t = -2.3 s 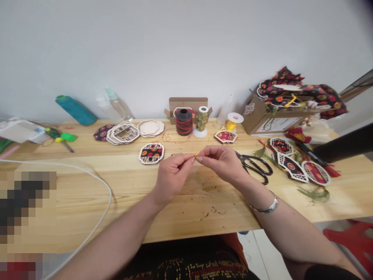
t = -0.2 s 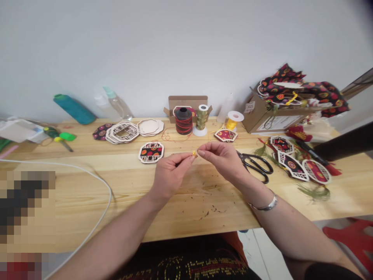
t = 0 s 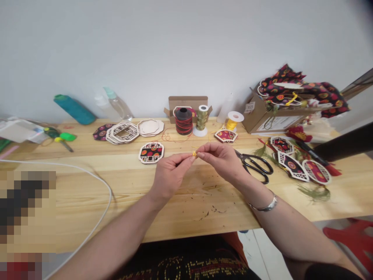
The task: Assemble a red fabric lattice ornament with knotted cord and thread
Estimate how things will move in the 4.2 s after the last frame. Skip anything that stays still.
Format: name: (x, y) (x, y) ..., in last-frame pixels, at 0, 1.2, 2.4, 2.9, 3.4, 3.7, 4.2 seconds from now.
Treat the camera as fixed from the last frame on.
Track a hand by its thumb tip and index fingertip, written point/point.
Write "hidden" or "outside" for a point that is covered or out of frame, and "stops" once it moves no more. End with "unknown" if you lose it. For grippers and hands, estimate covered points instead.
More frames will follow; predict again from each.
yellow knotted cord: (195, 154) (198, 158) (201, 163) (200, 161) stops
left hand: (195, 158)/(199, 155) (198, 161)/(203, 159) (201, 163)/(204, 163) (199, 163)/(202, 165) (200, 161)/(203, 161) (200, 162)/(202, 162) (198, 159)/(200, 162)
right hand: (196, 153)/(197, 155) (198, 159)/(199, 159) (200, 164)/(200, 161) (202, 162)/(199, 160) (199, 161)/(199, 161) (199, 160)/(199, 160) (196, 161)/(198, 161)

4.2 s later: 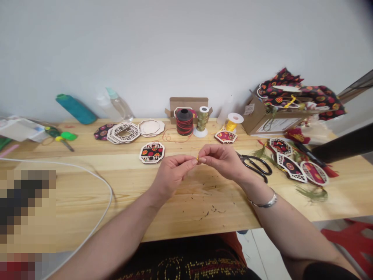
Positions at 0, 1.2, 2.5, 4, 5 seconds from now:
right hand: (197, 161)/(199, 161) (200, 157)/(190, 157) (197, 158)/(198, 158) (197, 156)/(200, 157) (200, 149)/(204, 156)

